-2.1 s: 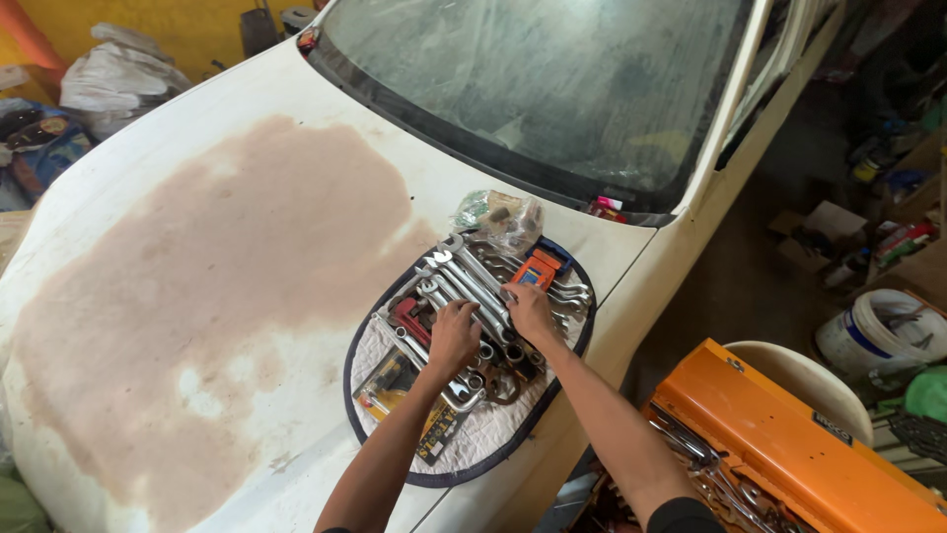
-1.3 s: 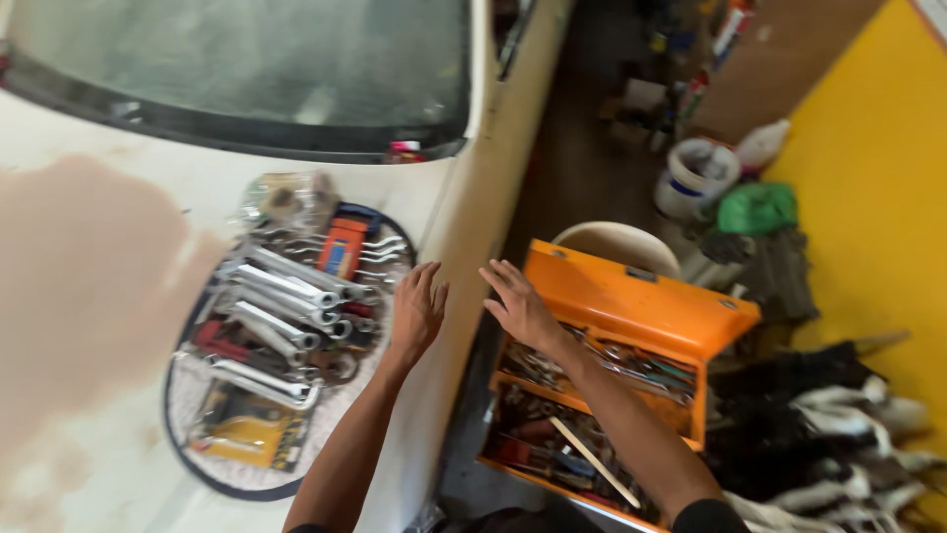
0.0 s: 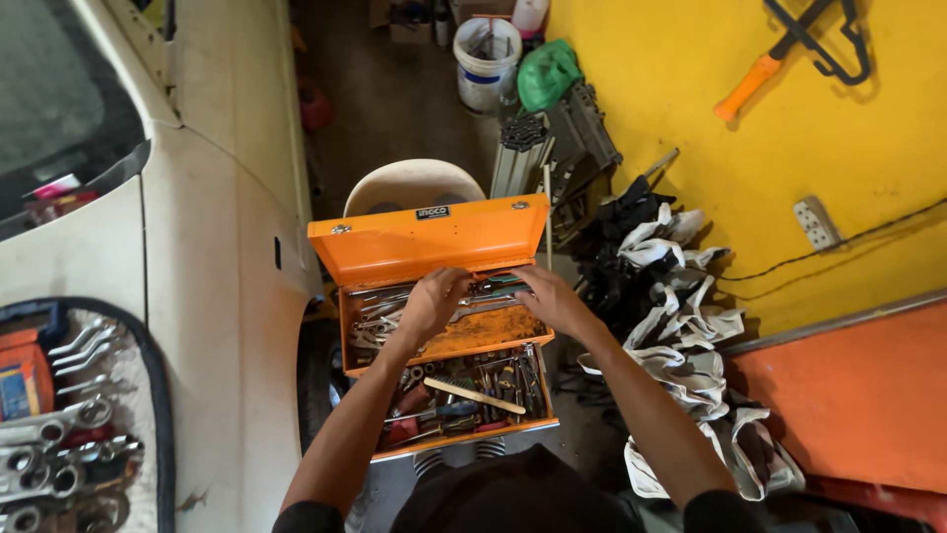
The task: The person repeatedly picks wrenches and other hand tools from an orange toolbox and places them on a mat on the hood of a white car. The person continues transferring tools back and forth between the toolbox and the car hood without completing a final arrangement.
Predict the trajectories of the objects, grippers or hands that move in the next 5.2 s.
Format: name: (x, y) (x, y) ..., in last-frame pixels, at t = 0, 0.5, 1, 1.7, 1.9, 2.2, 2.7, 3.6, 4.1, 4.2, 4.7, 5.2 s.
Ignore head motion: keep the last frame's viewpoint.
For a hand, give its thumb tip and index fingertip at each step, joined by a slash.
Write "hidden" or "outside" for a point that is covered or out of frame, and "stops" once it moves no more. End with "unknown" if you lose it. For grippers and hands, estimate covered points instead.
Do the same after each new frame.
green-handled pliers: (496, 283) (496, 283) (496, 283) (482, 276) (482, 285) (486, 284) (447, 275) (168, 391) (42, 375) (37, 373) (40, 369) (2, 391)
left hand: (463, 282)/(465, 276) (465, 306)/(462, 299) (458, 297)/(445, 294) (462, 280)/(458, 275) (466, 286)/(462, 285) (456, 287)/(458, 283) (397, 272)/(404, 268) (178, 380)/(184, 366) (55, 391)/(60, 372) (38, 401)/(35, 387) (53, 409)/(46, 396) (117, 357)/(109, 342)
right hand: (518, 295)/(515, 269) (511, 325)/(507, 298) (506, 309)/(504, 298) (508, 318)/(505, 311) (509, 321)/(508, 313) (521, 305)/(522, 293) (486, 293)/(480, 250) (221, 411)/(206, 360) (92, 383)/(77, 344) (93, 377)/(73, 339) (113, 371)/(72, 330) (145, 357)/(114, 328)

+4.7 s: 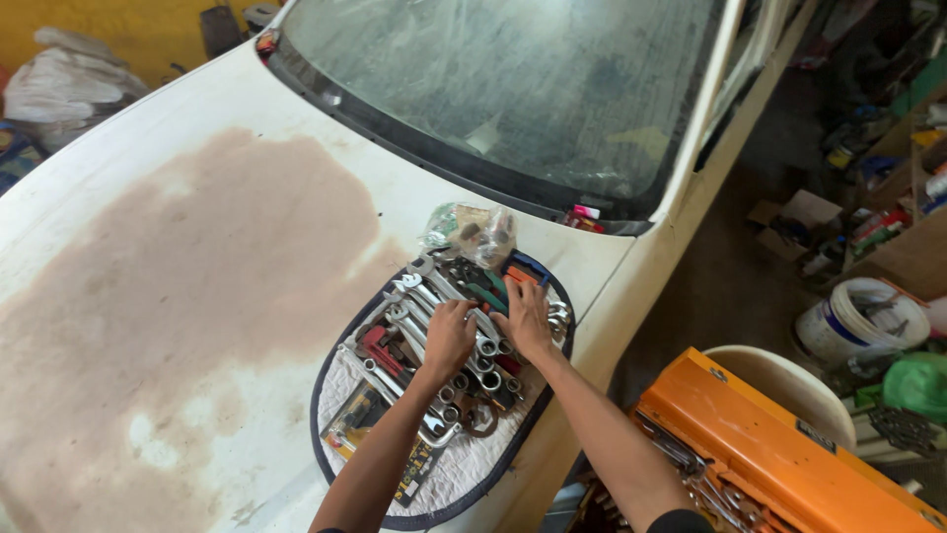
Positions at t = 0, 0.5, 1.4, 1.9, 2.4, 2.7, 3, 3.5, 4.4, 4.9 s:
orange and blue handled pliers: (749, 497) (749, 497) (749, 497) (749, 497) (749, 497) (749, 497) (749, 497) (708, 480) (737, 484) (776, 465)
left hand: (474, 316)/(474, 304) (544, 324)/(544, 310) (764, 463)/(772, 439) (754, 477)/(761, 454) (737, 477)/(743, 466) (713, 479)/(716, 473) (680, 487)/(684, 481) (675, 480)/(673, 468) (676, 439)/(675, 445) (679, 407)/(686, 409)
right hand: (495, 317)/(508, 278) (560, 339)/(569, 309) outside/(878, 522) outside/(867, 532) outside/(867, 529) outside/(833, 522) outside/(765, 504) (742, 515)/(744, 495) outside/(778, 496) (808, 510)/(830, 471)

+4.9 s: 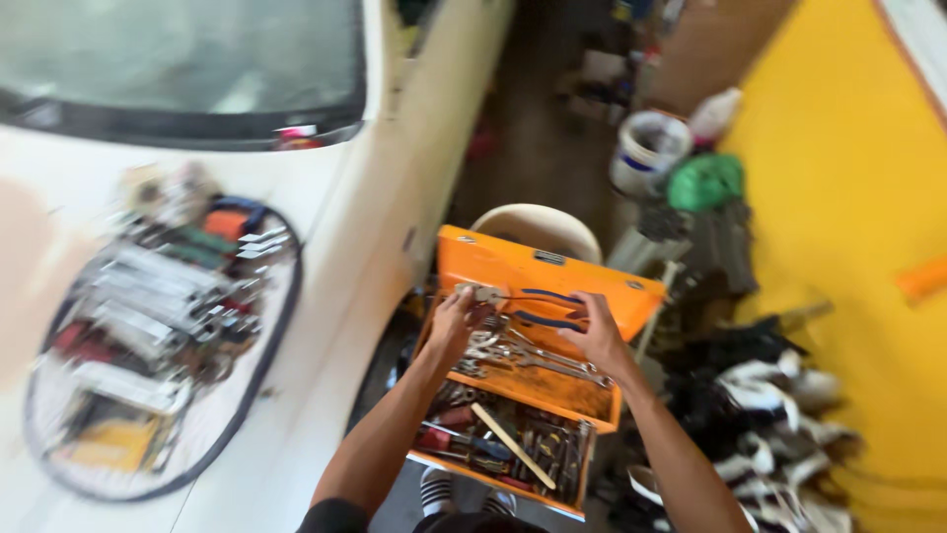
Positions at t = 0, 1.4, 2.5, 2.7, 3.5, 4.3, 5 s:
orange and blue handled pliers: (533, 306) (210, 246) (197, 243) (177, 245) stops
left hand: (466, 290)/(476, 289) (182, 230)/(194, 233) (223, 257)/(186, 230) (248, 256)/(215, 223) (453, 318)/(449, 286) (485, 356)/(490, 355) (494, 352)/(504, 330)
right hand: (561, 331)/(571, 294) (239, 275)/(249, 238) (239, 270)/(254, 222) (278, 260)/(290, 217) (553, 338)/(566, 314) (556, 374)/(560, 370) (549, 350)/(550, 341)

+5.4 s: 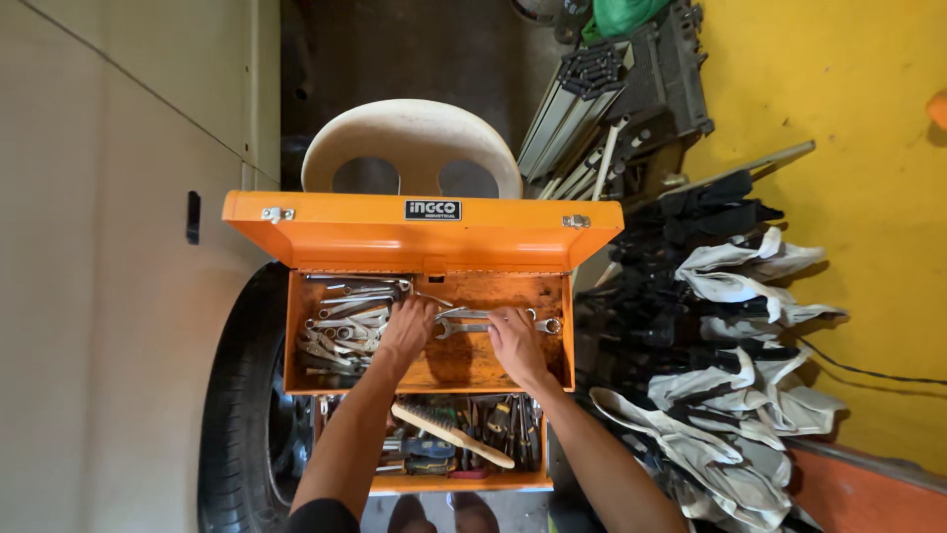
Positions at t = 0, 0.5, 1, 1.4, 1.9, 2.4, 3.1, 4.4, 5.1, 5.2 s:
small silver wrench: (466, 314) (442, 345) (276, 417) (65, 521) outside outside hidden hidden hidden hidden
left hand: (423, 323)/(431, 306) (418, 355)/(417, 346) (246, 412)/(269, 402) (8, 516)/(50, 486) outside outside outside (460, 382)/(460, 358) (439, 335)/(441, 327) (443, 336)/(440, 323)
right hand: (489, 328)/(490, 317) (468, 335)/(465, 329) (322, 441)/(323, 425) outside/(117, 527) outside outside outside (491, 367)/(484, 341) (520, 338)/(523, 322) (514, 328)/(513, 312)

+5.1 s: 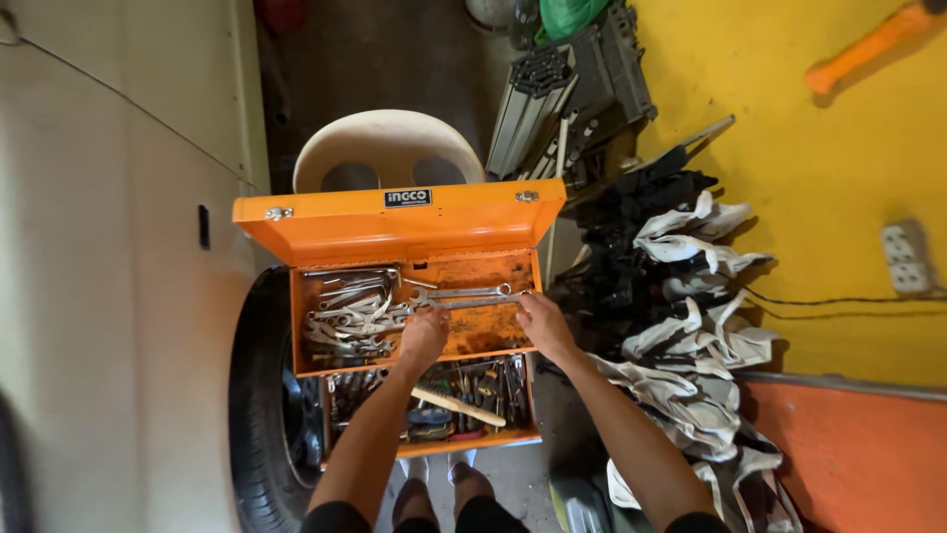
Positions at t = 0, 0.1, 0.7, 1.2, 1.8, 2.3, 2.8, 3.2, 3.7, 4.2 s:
long silver combination wrench: (463, 293) (463, 293) (473, 297) (474, 311) (481, 312) (395, 352) (115, 453) outside outside outside
left hand: (445, 324)/(445, 317) (448, 325)/(444, 314) (446, 306)/(447, 305) (425, 318)/(417, 309) (407, 302)/(415, 285) (302, 339)/(312, 315) (35, 425)/(40, 394) outside outside outside
right hand: (518, 316)/(519, 301) (512, 307)/(509, 293) (507, 299)/(502, 294) (510, 312)/(511, 306) (548, 302)/(537, 293) (467, 333)/(451, 328) (236, 427)/(222, 417) outside outside outside

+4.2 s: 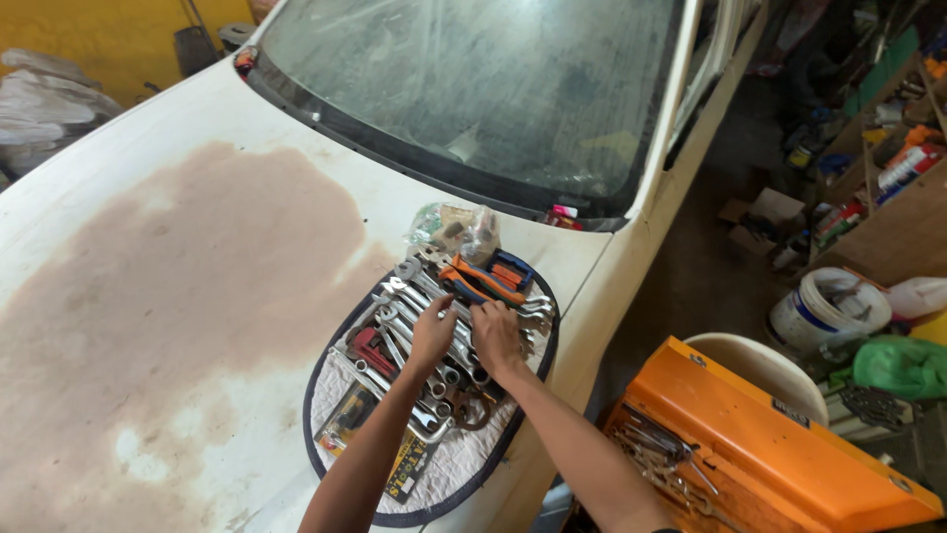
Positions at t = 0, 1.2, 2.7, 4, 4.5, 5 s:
long silver combination wrench: (447, 301) (423, 300) stops
large silver combination wrench: (707, 501) (707, 501) (702, 482) (718, 488) (747, 466) (723, 440)
left hand: (452, 310)/(449, 296) (737, 424)/(734, 383) (651, 465)/(659, 446) (675, 452)/(668, 447) (699, 421)/(697, 420) (655, 400)/(659, 399)
right hand: (478, 319)/(473, 315) (808, 510)/(837, 488) (744, 519)/(741, 504) (772, 516)/(769, 526) (800, 506)/(794, 505) (780, 471)/(774, 463)

